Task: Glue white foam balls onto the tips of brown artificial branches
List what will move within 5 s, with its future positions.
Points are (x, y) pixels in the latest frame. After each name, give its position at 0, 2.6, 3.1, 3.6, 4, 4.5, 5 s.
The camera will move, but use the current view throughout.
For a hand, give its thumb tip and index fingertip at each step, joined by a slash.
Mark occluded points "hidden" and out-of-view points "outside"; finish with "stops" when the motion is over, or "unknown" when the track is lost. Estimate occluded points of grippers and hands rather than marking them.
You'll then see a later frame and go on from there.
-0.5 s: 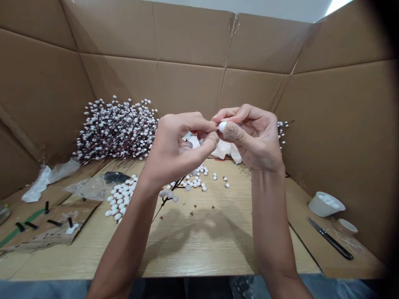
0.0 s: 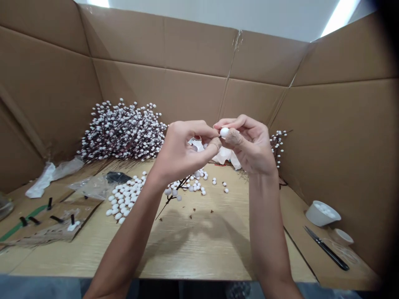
brown branch full of white foam balls: (181, 182) (247, 127) (270, 137) (283, 132) hidden hidden hidden
left hand: (217, 140)/(224, 147) (179, 107)/(169, 130) (213, 129)/(196, 143) (224, 133)/(205, 145) (222, 132)/(203, 146) (216, 131)/(198, 146) (214, 131)/(196, 145)
right hand: (227, 132)/(230, 133) (242, 105)/(242, 111) (268, 143)/(269, 146) (275, 137)/(275, 138) (278, 126)/(273, 128) (260, 128)/(263, 124) (260, 114)/(261, 115)

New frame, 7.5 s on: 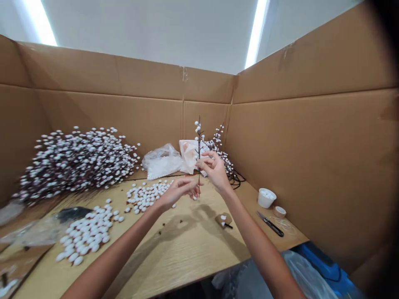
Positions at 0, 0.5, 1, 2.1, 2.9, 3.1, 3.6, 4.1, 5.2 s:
brown branch with a few foam balls and bare tips: (199, 154) (162, 179) (167, 177) (168, 177) (164, 177) (164, 177) (163, 176) (166, 179) (170, 178)
left hand: (198, 182)/(202, 188) (171, 211)/(169, 214) (171, 212)/(171, 214) (171, 213)/(170, 216) (171, 214)/(172, 212) (170, 214)/(172, 212) (169, 214)/(170, 213) (170, 214)/(170, 215) (174, 215)/(173, 214)
right hand: (197, 161)/(203, 156) (178, 178)/(171, 187) (164, 203)/(167, 199) (164, 204)/(166, 201) (162, 206)/(164, 203) (162, 206)/(164, 204) (163, 203)/(164, 201) (210, 203)/(209, 204) (231, 223)/(232, 226)

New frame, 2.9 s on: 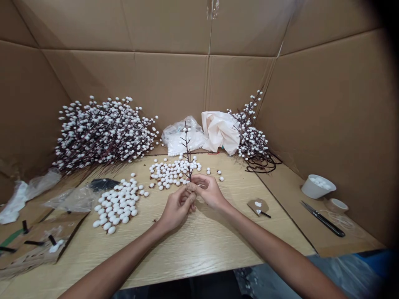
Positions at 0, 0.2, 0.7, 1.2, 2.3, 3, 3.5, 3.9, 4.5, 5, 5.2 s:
brown branch with a few foam balls and bare tips: (188, 153) (188, 153) (186, 152) (190, 155) (195, 154) (194, 154) (195, 156) (192, 157) (194, 157) stops
small black glue applicator stick: (266, 214) (266, 214) (266, 214) hidden (268, 209) (269, 206) (242, 188) (199, 165) (200, 174) stops
right hand: (188, 185)/(189, 181) (188, 185)/(188, 182) (188, 182)/(189, 180) (248, 187)/(245, 188) (270, 211)/(271, 214) (274, 206)/(272, 208) (245, 192)/(245, 190) (201, 167)/(202, 167) (204, 175)/(203, 175) stops

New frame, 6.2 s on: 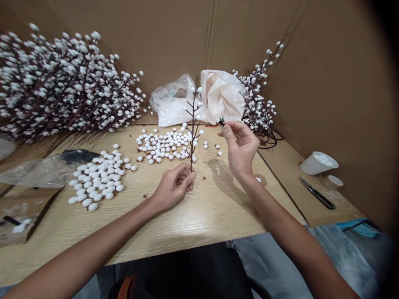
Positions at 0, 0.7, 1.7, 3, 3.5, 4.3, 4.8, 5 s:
brown branch with a few foam balls and bare tips: (193, 125) (202, 126) (203, 126) (201, 124) stops
small black glue applicator stick: (221, 123) (215, 126) (217, 125) (218, 125) (219, 126) (218, 127) (228, 124) (234, 119)
right hand: (225, 127)/(225, 125) (219, 129)/(219, 128) (220, 129)/(220, 128) (224, 125)/(223, 126) (226, 123)/(225, 125) (225, 124)/(223, 126) (232, 121)/(228, 123) (238, 118)/(234, 118)

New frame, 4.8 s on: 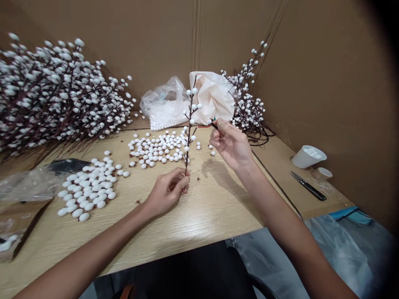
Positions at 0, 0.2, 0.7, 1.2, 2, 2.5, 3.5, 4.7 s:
brown branch with a few foam balls and bare tips: (190, 125) (189, 125) (194, 129) (199, 130) (199, 130) (200, 130) (218, 143) (217, 143)
small black glue applicator stick: (214, 125) (220, 120) (230, 106) (223, 110) (226, 109) (225, 109) (283, 83) (284, 83)
left hand: (190, 180)/(191, 179) (189, 179)/(191, 178) (191, 182)/(193, 183) (191, 184)/(194, 185) (192, 184)/(194, 185) (192, 184)/(194, 185) (191, 189)/(196, 189) (191, 188)/(196, 188)
right hand: (218, 122)/(215, 124) (223, 118)/(221, 118) (234, 110)/(235, 110) (229, 113)/(228, 112) (230, 112)/(230, 110) (230, 113)/(231, 111) (292, 90)/(293, 84) (292, 90)/(292, 84)

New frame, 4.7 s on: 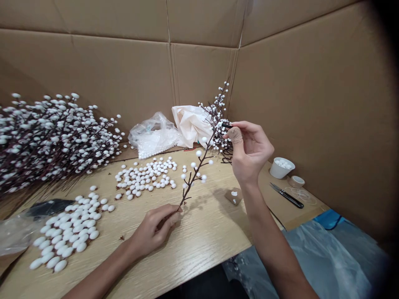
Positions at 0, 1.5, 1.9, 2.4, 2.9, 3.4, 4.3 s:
brown branch with a few foam balls and bare tips: (198, 168) (195, 174) (194, 173) (188, 165) (179, 160) (179, 159) (159, 157)
small black glue applicator stick: (227, 125) (229, 129) (230, 127) (236, 119) (232, 166) (243, 201) hidden
left hand: (176, 216)/(182, 215) (176, 217)/(182, 214) (175, 217)/(182, 213) (176, 213)/(181, 209) (175, 209)/(179, 204) (176, 211)/(180, 204) (168, 210)/(175, 206)
right hand: (233, 130)/(232, 126) (233, 133)/(233, 128) (235, 132)/(235, 128) (239, 125)/(238, 121) (236, 164)/(233, 163) (246, 197)/(244, 199) (212, 203)/(218, 207)

